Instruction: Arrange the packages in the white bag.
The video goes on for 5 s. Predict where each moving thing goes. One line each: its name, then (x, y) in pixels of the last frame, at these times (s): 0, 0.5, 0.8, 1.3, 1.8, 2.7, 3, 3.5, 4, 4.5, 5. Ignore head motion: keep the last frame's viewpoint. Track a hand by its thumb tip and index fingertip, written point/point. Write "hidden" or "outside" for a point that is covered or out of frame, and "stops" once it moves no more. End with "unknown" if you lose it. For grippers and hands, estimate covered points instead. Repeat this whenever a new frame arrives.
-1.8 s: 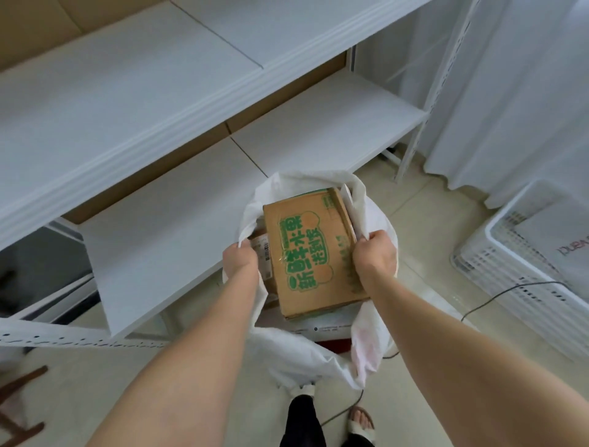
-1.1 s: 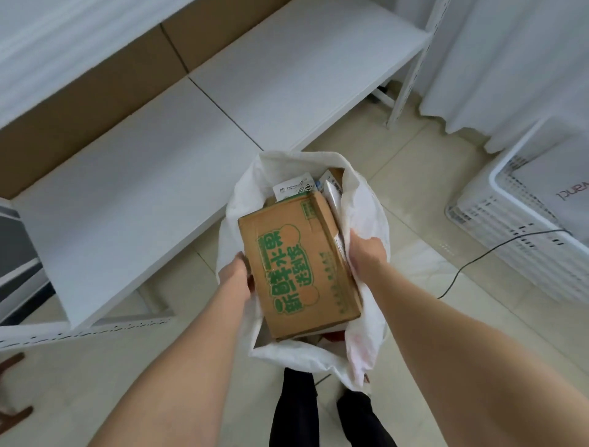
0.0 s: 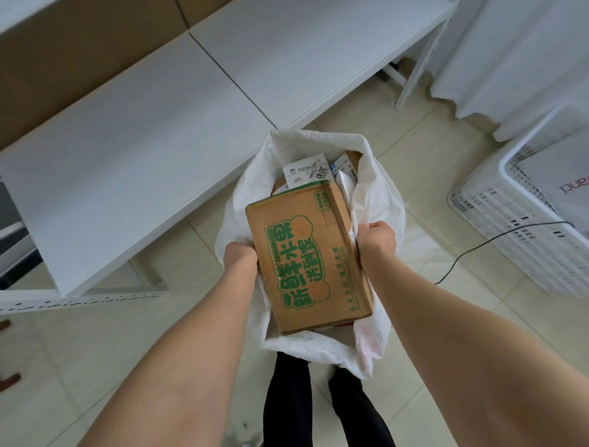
white woven bag: (313, 253) (314, 248) (314, 252) (322, 264) (325, 269) (294, 262) (296, 252) (302, 248) (277, 229) (286, 235) (271, 245)
left hand: (237, 252)/(249, 251) (233, 183)/(224, 200) (240, 205)/(216, 211) (304, 269)/(291, 270) (306, 295)/(291, 284) (105, 198)/(96, 198) (194, 169)/(132, 157) (239, 161)/(217, 172) (134, 103)/(112, 111) (195, 214)/(193, 224) (150, 205)/(83, 190)
right hand: (367, 228)/(363, 229) (371, 174)/(372, 194) (349, 194)/(358, 200) (350, 244)/(364, 235) (356, 289)/(369, 266) (427, 149)/(428, 143) (383, 140)/(394, 160) (341, 142)/(340, 152) (381, 112)/(401, 106) (345, 194)/(336, 195) (381, 173)/(381, 173)

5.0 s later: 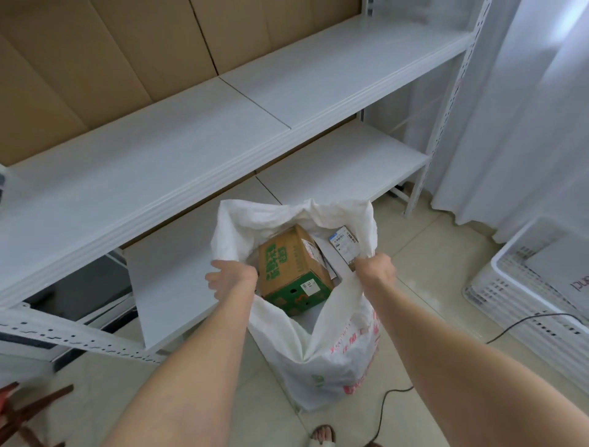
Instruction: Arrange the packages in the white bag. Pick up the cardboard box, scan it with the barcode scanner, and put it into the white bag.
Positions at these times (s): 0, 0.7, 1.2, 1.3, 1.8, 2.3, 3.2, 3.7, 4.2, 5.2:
white woven bag: (302, 300) (303, 296) (341, 309) (358, 316) (187, 300) stops
small cardboard box with white label: hidden hidden hidden hidden hidden (500, 278) (500, 278) (501, 278) (524, 280) outside
corded barcode scanner: hidden hidden hidden hidden (557, 322) (557, 322) (557, 322) (559, 322) (556, 305) outside
left hand: (243, 274)/(213, 266) (318, 262)/(319, 267) (372, 226)/(369, 232) (404, 218)/(405, 219) (537, 240)/(537, 241) outside outside (519, 288)/(510, 277) (528, 277)/(511, 269) outside
right hand: (361, 262)/(364, 262) (363, 267)/(392, 255) (428, 260)/(437, 256) (464, 261)/(471, 257) outside/(584, 266) outside outside (564, 315)/(572, 323) (556, 300)/(556, 301) outside

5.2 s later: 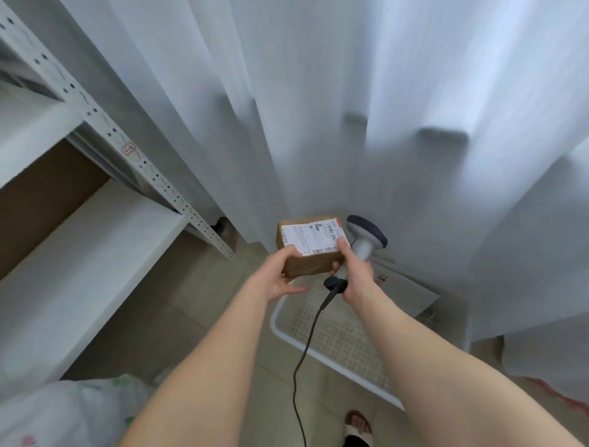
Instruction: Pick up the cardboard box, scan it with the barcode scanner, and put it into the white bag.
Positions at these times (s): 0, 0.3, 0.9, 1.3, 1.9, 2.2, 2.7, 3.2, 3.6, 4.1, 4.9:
small cardboard box with white label: (311, 245) (255, 261) (208, 301) (200, 287) (115, 316) (68, 302) (55, 306) (71, 301) (76, 307) (78, 320) outside
corded barcode scanner: (357, 251) (315, 253) (290, 282) (287, 257) (204, 265) (159, 272) (111, 298) (105, 298) (83, 321) (87, 338) outside
left hand: (301, 260)/(302, 254) (243, 258)/(241, 259) (199, 309)/(195, 304) (196, 301)/(188, 295) (109, 320)/(116, 318) (80, 314)/(94, 303) (65, 311)/(82, 301) (76, 307)/(92, 298) (79, 311)/(95, 301) (77, 325)/(98, 314) outside
right hand: (336, 238)/(342, 246) (290, 268)/(301, 258) (259, 294)/(270, 296) (247, 271)/(259, 272) (154, 284)/(172, 284) (100, 288)/(118, 287) (41, 324)/(55, 333) (33, 332)/(48, 337) (9, 357)/(10, 368) (8, 376)/(13, 388) outside

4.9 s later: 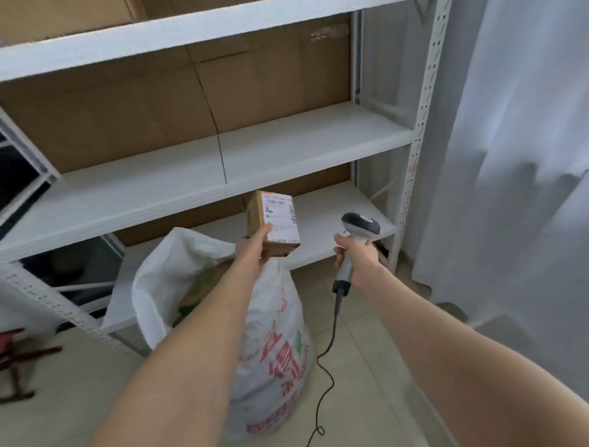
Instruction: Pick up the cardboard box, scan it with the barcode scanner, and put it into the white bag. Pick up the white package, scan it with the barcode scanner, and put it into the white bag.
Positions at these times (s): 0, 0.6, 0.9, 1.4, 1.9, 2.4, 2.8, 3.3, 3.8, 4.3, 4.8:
small cardboard box with white label: (274, 224) (238, 296) (235, 312) hidden hidden hidden hidden hidden hidden hidden hidden
corded barcode scanner: (353, 249) (283, 276) (287, 273) (382, 259) (588, 357) outside outside outside outside outside outside
white padded envelope: (524, 383) (524, 383) (524, 383) (524, 383) (524, 383) (524, 383) (582, 411) (553, 407) (566, 358) outside (560, 279)
left hand: (272, 225)/(263, 234) (237, 289)/(227, 287) (235, 281)/(231, 281) (342, 229)/(344, 221) (526, 300)/(518, 286) outside (588, 403)/outside (573, 398)/(572, 398) (580, 332)/(582, 333) outside (537, 228)/(501, 217)
right hand: (331, 239)/(338, 243) (268, 265)/(279, 269) (274, 266)/(282, 268) (367, 249)/(370, 253) (575, 333)/(574, 341) outside outside outside outside outside outside

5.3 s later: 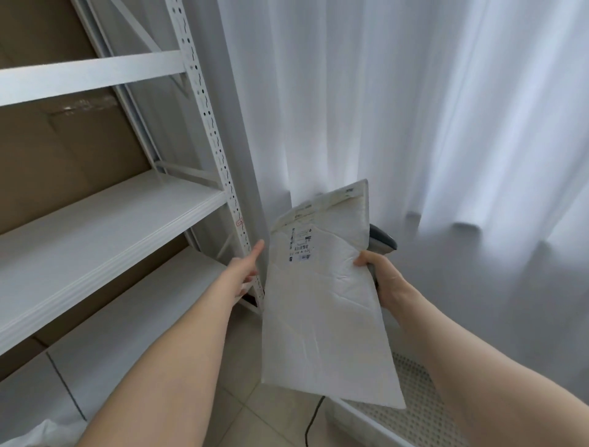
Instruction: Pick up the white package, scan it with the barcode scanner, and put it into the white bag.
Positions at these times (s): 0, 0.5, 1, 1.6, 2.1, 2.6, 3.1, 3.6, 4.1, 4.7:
corded barcode scanner: (380, 251) (366, 235) (342, 248) (316, 258) (317, 259) (317, 259) (311, 258) (304, 262) (296, 272) (298, 317)
white padded envelope: (325, 295) (306, 298) (267, 262) (265, 269) (264, 270) (265, 271) (264, 271) (261, 273) (246, 286) (232, 321)
left hand: (263, 240)/(250, 262) (248, 256)/(243, 263) (232, 232)/(227, 233) (231, 233)/(222, 239) (229, 235)/(218, 242) (229, 236)/(219, 243) (227, 236)/(217, 243) (225, 236)/(217, 242) (211, 249)/(209, 247) (180, 286)/(175, 284)
right hand: (352, 267)/(343, 259) (340, 255)/(344, 245) (324, 248)/(328, 249) (299, 260)/(299, 260) (302, 259)/(304, 260) (301, 258)/(304, 258) (296, 259)/(297, 258) (288, 260)/(288, 262) (279, 271)/(280, 271) (279, 319)/(279, 320)

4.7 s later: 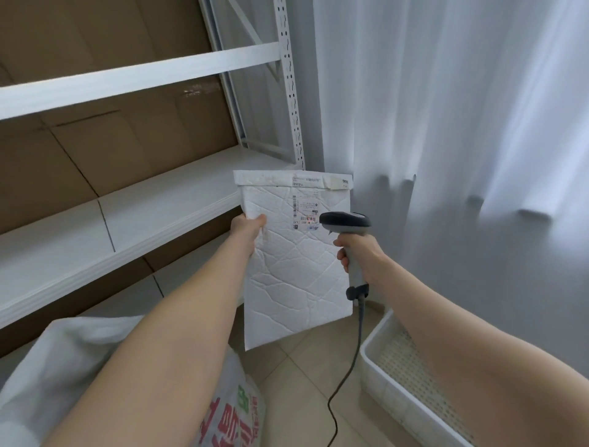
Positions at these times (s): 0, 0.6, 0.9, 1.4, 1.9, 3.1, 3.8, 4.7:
white woven bag: (138, 387) (138, 387) (138, 387) (138, 387) (138, 387) (50, 413) (59, 423) (103, 418)
corded barcode scanner: (351, 246) (292, 253) (210, 293) (153, 318) (156, 340) (171, 385) (173, 364) (207, 328)
white padded envelope: (296, 256) (209, 277) (131, 340) (103, 393) (106, 368) (121, 367) (104, 391) (114, 384)
left hand: (265, 217)/(261, 217) (134, 245)/(138, 247) (48, 302)/(39, 312) (68, 388)/(67, 390) (79, 404)/(74, 395) (145, 385)/(158, 379) outside (146, 357)/(156, 338)
right hand: (336, 246)/(335, 246) (272, 249)/(284, 250) (191, 296)/(204, 294) (144, 331)/(154, 328) (148, 348)/(155, 342) (159, 392)/(160, 387) (160, 370)/(168, 363) (195, 327)/(205, 326)

